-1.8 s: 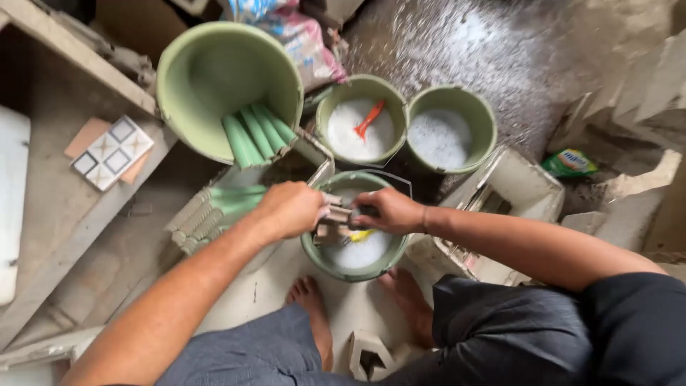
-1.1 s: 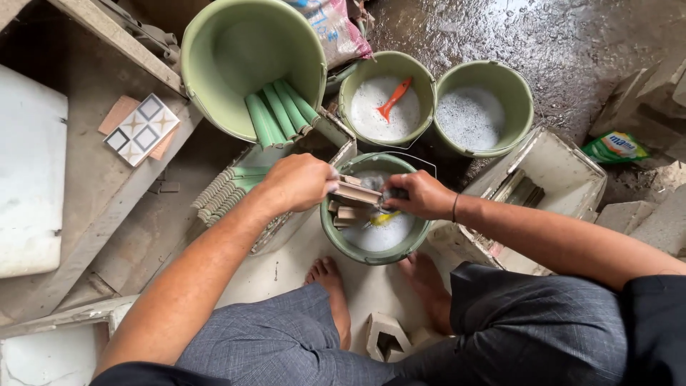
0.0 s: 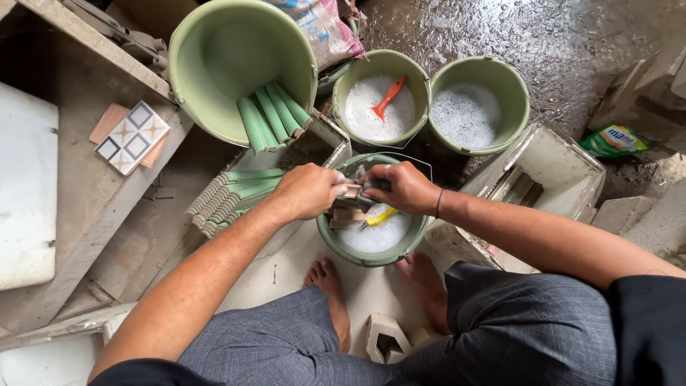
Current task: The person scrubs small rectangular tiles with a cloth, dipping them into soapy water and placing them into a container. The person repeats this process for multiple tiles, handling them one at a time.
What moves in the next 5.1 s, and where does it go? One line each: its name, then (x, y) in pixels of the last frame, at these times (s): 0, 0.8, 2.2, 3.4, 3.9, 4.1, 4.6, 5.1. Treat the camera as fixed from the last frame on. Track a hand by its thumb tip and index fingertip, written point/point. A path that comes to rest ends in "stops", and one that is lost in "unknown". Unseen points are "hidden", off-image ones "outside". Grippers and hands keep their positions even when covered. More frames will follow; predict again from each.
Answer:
green and tan tile trim strip: (352, 191) (350, 180) (351, 193) (381, 176) (381, 194) (376, 187) (348, 151) (379, 181)
grey cloth: (373, 190) (391, 183) (388, 183) (378, 158) (375, 179) (369, 183) (380, 190) (373, 176)
left hand: (345, 190)/(341, 192) (317, 189)/(316, 194) (328, 203)/(319, 205) (383, 204)/(373, 193) (374, 146)/(372, 146) (361, 140)/(363, 143) (315, 106)/(318, 108) (367, 134)/(365, 137)
right hand: (365, 196)/(366, 183) (390, 174)/(391, 164) (387, 179)/(388, 173) (389, 141)/(383, 143) (364, 174)/(367, 166) (362, 185)/(365, 174) (367, 195)/(368, 181) (366, 171)/(370, 156)

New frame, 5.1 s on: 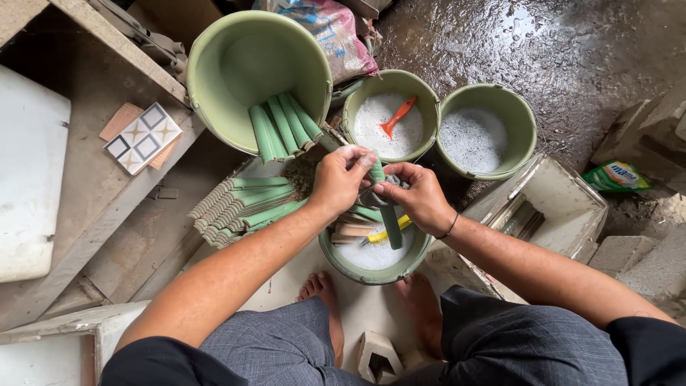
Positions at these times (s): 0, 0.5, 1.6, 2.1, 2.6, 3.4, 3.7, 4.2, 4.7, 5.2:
green and tan tile trim strip: (384, 202) (348, 148) (345, 150) (361, 157) (385, 194) (382, 192) (393, 201) (368, 180) (388, 192) (379, 195)
grey cloth: (377, 195) (386, 212) (391, 207) (393, 216) (398, 226) (397, 222) (410, 226) (399, 212) (398, 212) (397, 221)
concrete breeze block: (381, 357) (381, 357) (381, 357) (381, 357) (381, 357) (381, 357) (381, 357) (381, 357) (381, 357) (391, 375)
left hand: (375, 154)/(373, 156) (300, 102)/(307, 102) (339, 130)/(323, 101) (361, 144)/(353, 105) (391, 188)/(398, 151) (385, 181)/(387, 153) (393, 192)/(404, 162) (372, 164)/(370, 154) (377, 283)/(370, 285) (371, 319)/(365, 324)
right hand: (371, 190)/(376, 175) (377, 220)/(380, 204) (383, 210)/(384, 191) (378, 205)/(379, 194) (383, 215)/(385, 209) (387, 211)/(390, 210) (400, 225)/(401, 221) (374, 204)/(378, 202) (384, 209)/(394, 213) (378, 213)/(381, 215)

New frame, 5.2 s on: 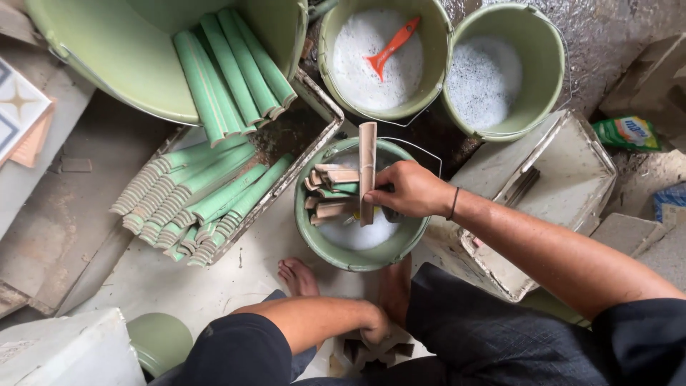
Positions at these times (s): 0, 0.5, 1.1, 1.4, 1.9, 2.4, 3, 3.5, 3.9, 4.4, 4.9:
green and tan tile trim strip: (368, 174) (372, 170) (386, 214) (367, 214) (336, 230) (354, 192) (361, 197) (335, 180) (334, 179) (335, 173) (345, 181)
grey cloth: (390, 208) (398, 207) (411, 233) (388, 215) (354, 173) (394, 191) (365, 202) (349, 211) (348, 208) (345, 204) (353, 211)
concrete breeze block: (375, 352) (380, 350) (367, 365) stops
left hand: (355, 302)/(348, 305) (356, 287)/(349, 288) (402, 234)/(375, 167) (368, 188)/(346, 190) (340, 213)/(324, 212) (350, 170)/(351, 167) (372, 199)/(359, 199) (330, 174)/(331, 172) (332, 175)/(333, 174) (331, 164)/(334, 158) (343, 175)/(347, 170)
right hand: (367, 199)/(370, 198) (374, 195)/(380, 192) (382, 226)/(392, 211) (397, 234)/(372, 197) (355, 162)/(354, 154) (402, 188)/(405, 167) (371, 200)/(383, 181) (353, 202)/(355, 192) (351, 204)/(354, 193) (351, 202)/(354, 192) (353, 205)/(358, 197)

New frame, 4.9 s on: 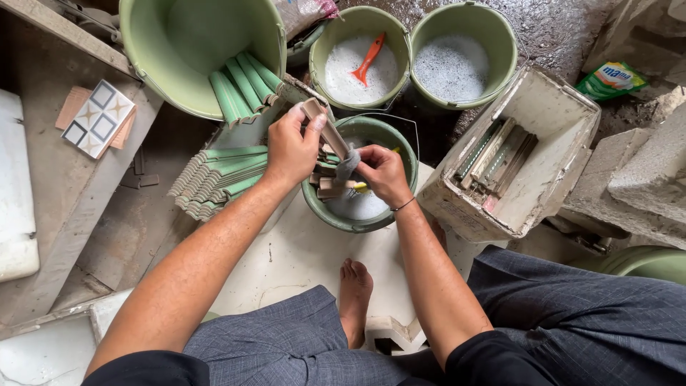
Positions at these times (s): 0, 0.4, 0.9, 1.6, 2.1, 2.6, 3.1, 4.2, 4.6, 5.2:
green and tan tile trim strip: (330, 131) (330, 130) (329, 128) (336, 135) (334, 133) (330, 132) (321, 122) (332, 128) (339, 146) (343, 153)
grey cloth: (348, 166) (348, 164) (348, 164) (347, 160) (344, 162) (341, 159) (346, 168) (371, 151) (347, 155) (350, 150)
left hand: (320, 113)/(324, 111) (320, 112)/(322, 109) (318, 110)/(318, 105) (337, 119)/(333, 117) (333, 122)/(331, 118) (326, 119)/(325, 118) (306, 99)/(309, 93) (313, 102)/(320, 94) (327, 119)/(342, 112) (345, 118)/(344, 116)
right hand: (347, 161)/(350, 154) (345, 164)/(349, 156) (348, 161)/(350, 155) (348, 154)/(347, 147) (346, 156)/(347, 150) (346, 153)/(344, 146) (349, 160)/(351, 153) (373, 137)/(373, 133) (341, 150)/(345, 138) (348, 151)/(351, 136)

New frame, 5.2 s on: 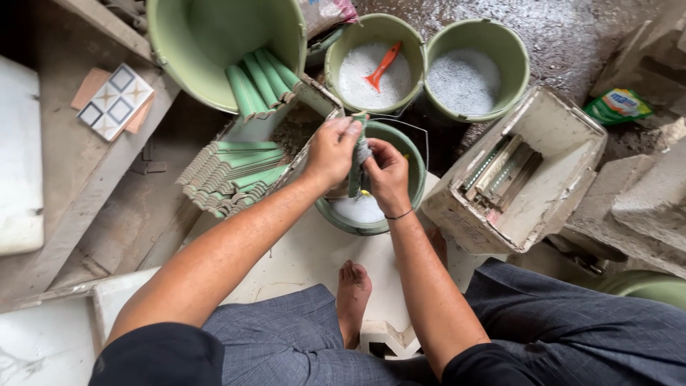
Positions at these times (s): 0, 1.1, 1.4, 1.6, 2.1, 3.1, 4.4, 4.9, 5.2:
green and tan tile trim strip: (357, 155) (381, 134) (382, 155) (373, 159) (372, 160) (371, 153) (370, 147) (365, 161) (372, 157)
grey cloth: (363, 153) (381, 150) (394, 148) (387, 148) (380, 154) (373, 152) (368, 150) (375, 153) (382, 152)
left hand: (362, 122)/(361, 120) (357, 160)/(371, 139) (360, 176)/(368, 158) (358, 175)/(365, 161) (357, 179)/(360, 168) (350, 182)/(358, 167) (347, 177)/(357, 159) (353, 183)/(359, 165) (350, 185)/(354, 167)
right hand: (362, 154)/(365, 140) (388, 137)/(399, 133) (408, 135)/(417, 133) (393, 139)/(403, 137) (394, 141)/(402, 142) (391, 142)/(388, 146) (373, 146)/(385, 141) (391, 141)/(391, 143) (404, 136)/(394, 141)

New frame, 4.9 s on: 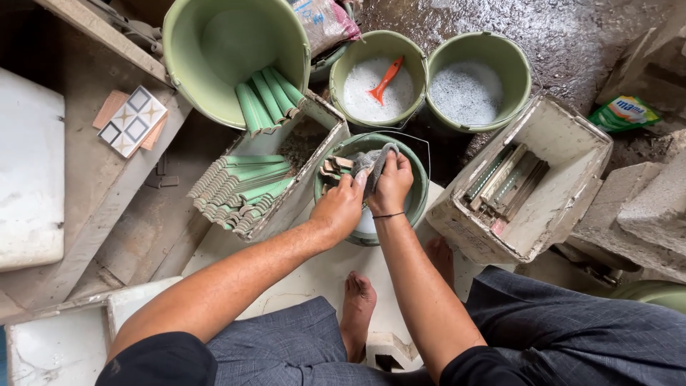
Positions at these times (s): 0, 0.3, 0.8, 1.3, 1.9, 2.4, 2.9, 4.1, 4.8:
green and tan tile trim strip: (367, 172) (374, 167) (368, 166) (382, 150) (381, 157) (371, 162) (369, 162) (375, 148) (367, 163)
grey cloth: (376, 164) (384, 162) (373, 160) (380, 156) (378, 161) (380, 160) (368, 164) (382, 156) (387, 147)
left hand: (355, 193)/(361, 175) (351, 195)/(355, 177) (353, 187)/(361, 171) (358, 187)/(350, 182) (356, 186)/(348, 186) (343, 194)/(337, 190) (343, 191)/(340, 186) (351, 177)/(357, 186) (349, 176)/(351, 194)
right hand: (391, 151)/(392, 154) (405, 146)/(396, 152) (392, 143)/(391, 155) (393, 141)/(394, 150) (394, 146)/(395, 155) (400, 145)/(399, 151) (383, 153)/(384, 159) (382, 145)/(389, 146) (393, 134)/(392, 137)

